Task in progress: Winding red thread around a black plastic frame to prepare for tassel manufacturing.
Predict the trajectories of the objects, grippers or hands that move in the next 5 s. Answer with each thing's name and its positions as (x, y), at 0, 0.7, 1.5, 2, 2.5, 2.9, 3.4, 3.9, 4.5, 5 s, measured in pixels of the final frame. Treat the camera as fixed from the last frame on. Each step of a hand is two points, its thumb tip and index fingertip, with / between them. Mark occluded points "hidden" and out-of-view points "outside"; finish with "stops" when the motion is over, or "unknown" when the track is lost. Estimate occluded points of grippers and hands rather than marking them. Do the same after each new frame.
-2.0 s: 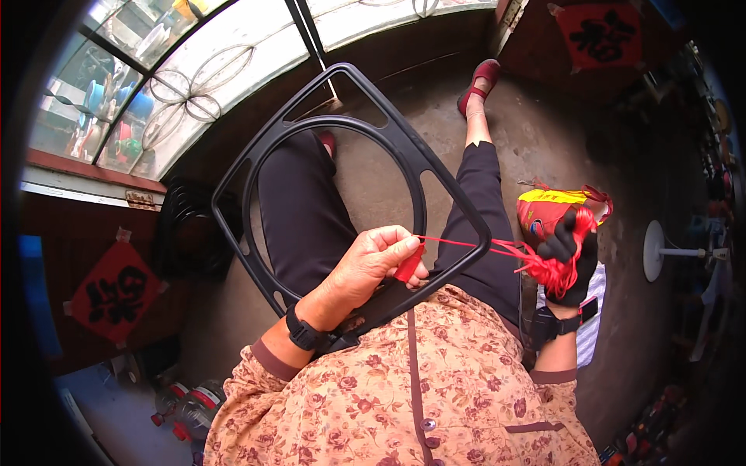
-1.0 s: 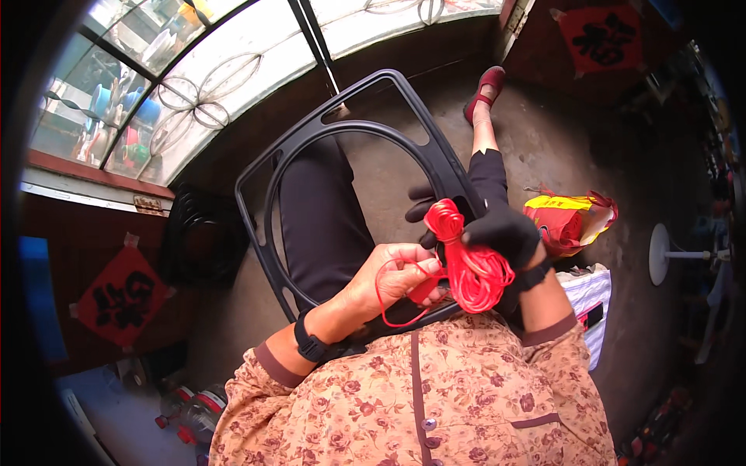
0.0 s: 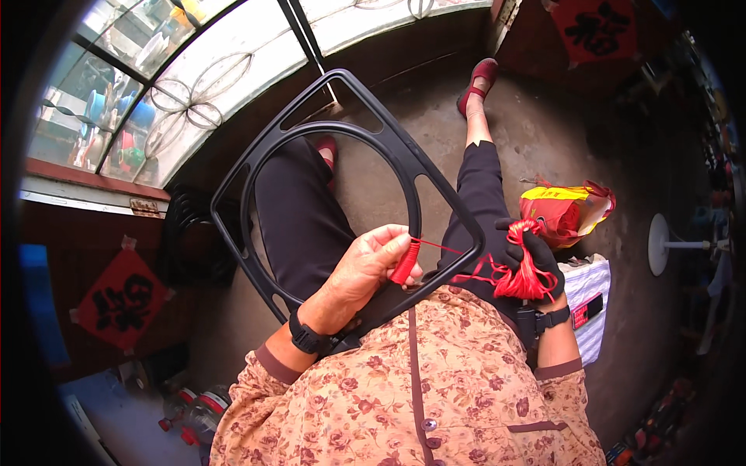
black plastic frame with round opening: (340, 213) (363, 206) (356, 209) (354, 207) (363, 206) (355, 209) (356, 211) (339, 211) (365, 207) (351, 209)
bundle of red thread: (525, 263) (450, 254) (513, 279) (538, 214) (441, 246) (445, 244) (451, 258) (546, 258) (400, 207) (446, 245)
left hand: (406, 231)/(415, 239) (434, 258)/(436, 261) (424, 242)/(425, 246) (423, 239)/(425, 247) (434, 256)/(441, 243) (429, 252)/(436, 255) (427, 242)/(432, 255) (411, 232)/(417, 241) (435, 249)/(437, 256) (425, 244)/(431, 251)
right hand: (526, 231)/(503, 225) (449, 174)/(403, 187) (509, 266)/(497, 254) (550, 211)/(554, 196) (448, 187)/(402, 190) (462, 250)/(440, 207) (464, 254)/(450, 243) (551, 239)/(546, 233) (444, 174)/(422, 166) (460, 253)/(441, 220)

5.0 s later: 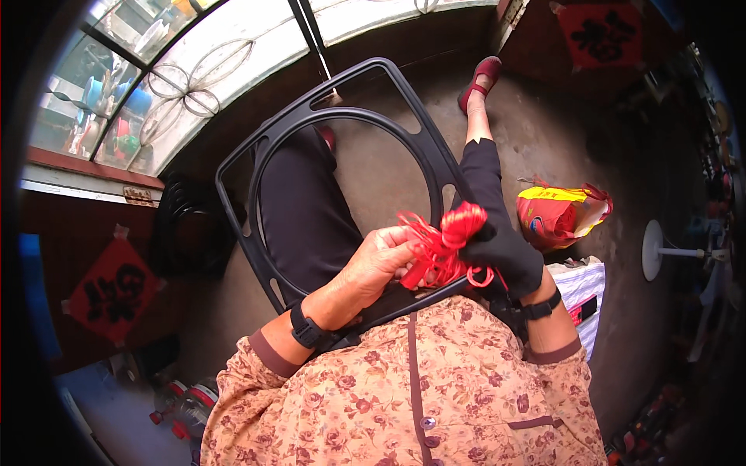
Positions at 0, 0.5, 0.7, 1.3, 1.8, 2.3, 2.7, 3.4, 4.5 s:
black plastic frame with round opening: (350, 203) (346, 205) (342, 205) (357, 202) (359, 201) (351, 203) (346, 205) (368, 198) (350, 204)
bundle of red thread: (446, 242) (530, 262) (573, 260) (470, 183) (466, 244) (504, 241) (558, 253) (401, 195) (455, 236)
left hand: (425, 241)/(430, 247) (418, 231)/(423, 242) (414, 229)/(420, 240) (428, 238)/(430, 246) (426, 247)/(435, 253) (423, 235)/(429, 245) (419, 230)/(425, 235) (436, 246)/(440, 251) (429, 236)/(433, 246)
right hand: (460, 251)/(441, 217) (562, 248)/(542, 236) (592, 256)/(579, 240) (484, 190)/(483, 179) (491, 188)/(425, 179) (522, 241)/(502, 223) (574, 246)/(564, 231) (435, 196)/(429, 182) (455, 255)/(444, 227)

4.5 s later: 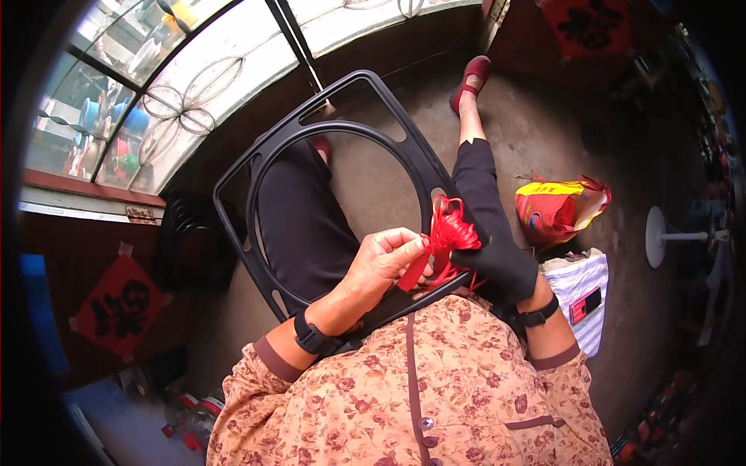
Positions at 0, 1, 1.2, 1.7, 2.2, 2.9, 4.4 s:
bundle of red thread: (449, 236) (506, 234) (533, 235) (387, 200) (454, 254) (459, 252) (463, 180)
left hand: (423, 239)/(428, 248) (411, 237)/(418, 241) (409, 233)/(414, 241) (427, 248)/(431, 258) (424, 246)/(430, 254) (422, 243)/(424, 243) (418, 241)/(426, 252)
right hand: (450, 256)/(439, 228) (530, 217)/(508, 208) (557, 218)/(535, 207) (434, 184)/(412, 175) (450, 246)/(440, 227) (461, 249)/(444, 237) (472, 184)/(473, 167)

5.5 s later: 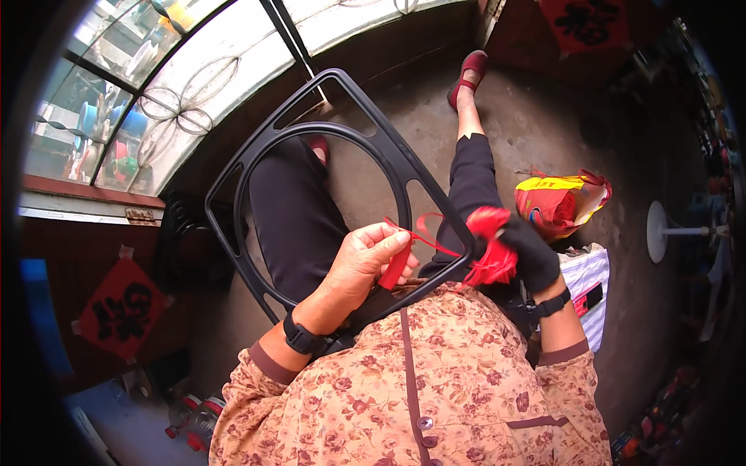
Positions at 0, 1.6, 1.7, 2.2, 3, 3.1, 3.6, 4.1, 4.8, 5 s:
black plastic frame with round opening: (331, 212) (341, 208) (340, 209) (333, 208) (333, 206) (334, 206) (361, 204) (337, 205) (331, 207) (331, 208)
bundle of red thread: (492, 246) (449, 262) (455, 262) (558, 228) (513, 231) (505, 222) (396, 210) (432, 250) (576, 255) (589, 252)
left hand: (404, 231)/(408, 240) (417, 239)/(421, 249) (417, 238)/(425, 248) (407, 232)/(419, 238) (403, 231)/(403, 237) (405, 231)/(405, 238) (432, 250)/(436, 255) (413, 235)/(418, 241) (403, 224)/(410, 227) (401, 224)/(405, 230)
right hand: (506, 230)/(489, 217) (454, 261)/(442, 246) (460, 250)/(443, 244) (533, 244)/(543, 221) (507, 240)/(509, 219) (503, 237)/(508, 216) (437, 168)/(415, 171) (448, 250)/(441, 230) (593, 228)/(582, 231) (597, 234)/(591, 236)

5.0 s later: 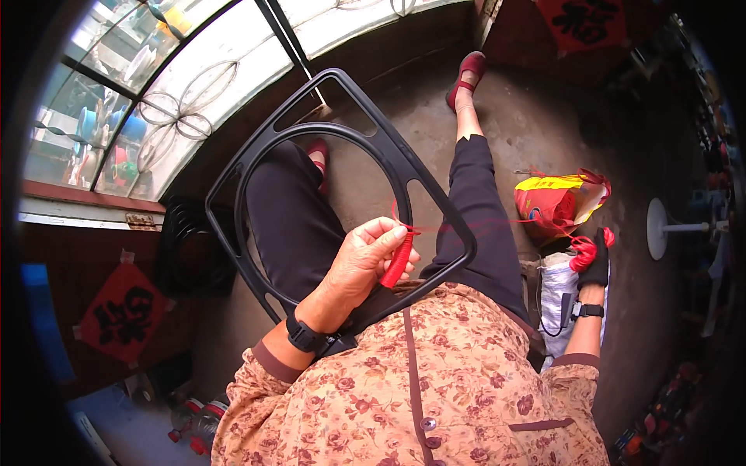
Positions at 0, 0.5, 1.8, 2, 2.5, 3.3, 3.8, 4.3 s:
black plastic frame with round opening: (331, 212) (342, 214) (352, 209) (352, 207) (340, 212) (327, 213) (330, 212) (316, 216)
bundle of red thread: (589, 249) (452, 243) (425, 188) (403, 223) (430, 240) (551, 225) (452, 239) (493, 252)
left hand: (401, 227)/(404, 232) (417, 241)/(426, 248) (425, 242)/(428, 251) (427, 249)/(433, 251) (415, 240)/(419, 238) (401, 232)/(407, 241) (405, 234)/(410, 241) (381, 222)/(385, 229)
right hand: (596, 231)/(590, 234) (444, 234)/(433, 221) (440, 178)/(433, 168) (435, 170)/(406, 178) (445, 233)/(433, 218) (548, 214)/(551, 203) (436, 235)/(435, 226) (478, 239)/(478, 235)

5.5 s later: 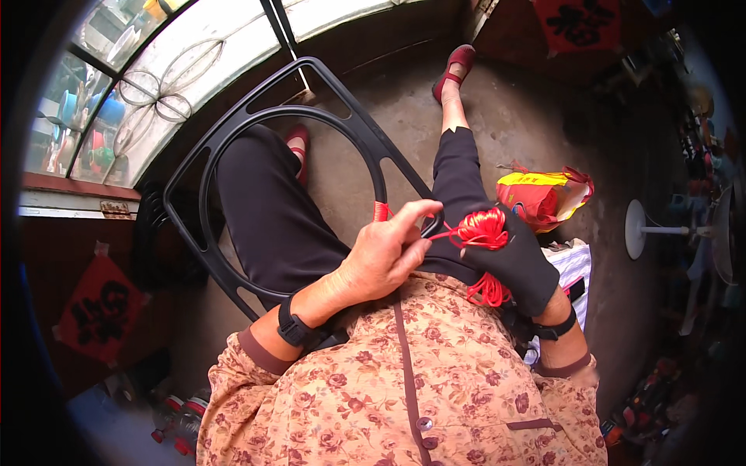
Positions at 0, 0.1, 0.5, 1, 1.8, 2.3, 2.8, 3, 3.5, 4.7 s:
bundle of red thread: (486, 247) (473, 249) (453, 254) (453, 251) (501, 230) (494, 183) (530, 195) (519, 214) (511, 330) (474, 198)
left hand: (425, 244)/(437, 207) (426, 247)/(437, 208) (424, 236)/(438, 219) (429, 239)/(437, 222) (441, 252)/(449, 205) (449, 260)/(458, 229) (442, 243)/(452, 244) (436, 234)/(446, 235) (429, 215)/(439, 218) (445, 245)/(451, 247)
right hand: (460, 257)/(465, 224) (452, 260)/(469, 200) (464, 271)/(464, 222) (467, 263)/(464, 225) (513, 233)/(494, 196) (512, 179)/(481, 152) (537, 185)/(534, 169) (525, 210)/(519, 194) (523, 330)/(501, 306) (490, 226)/(490, 205)

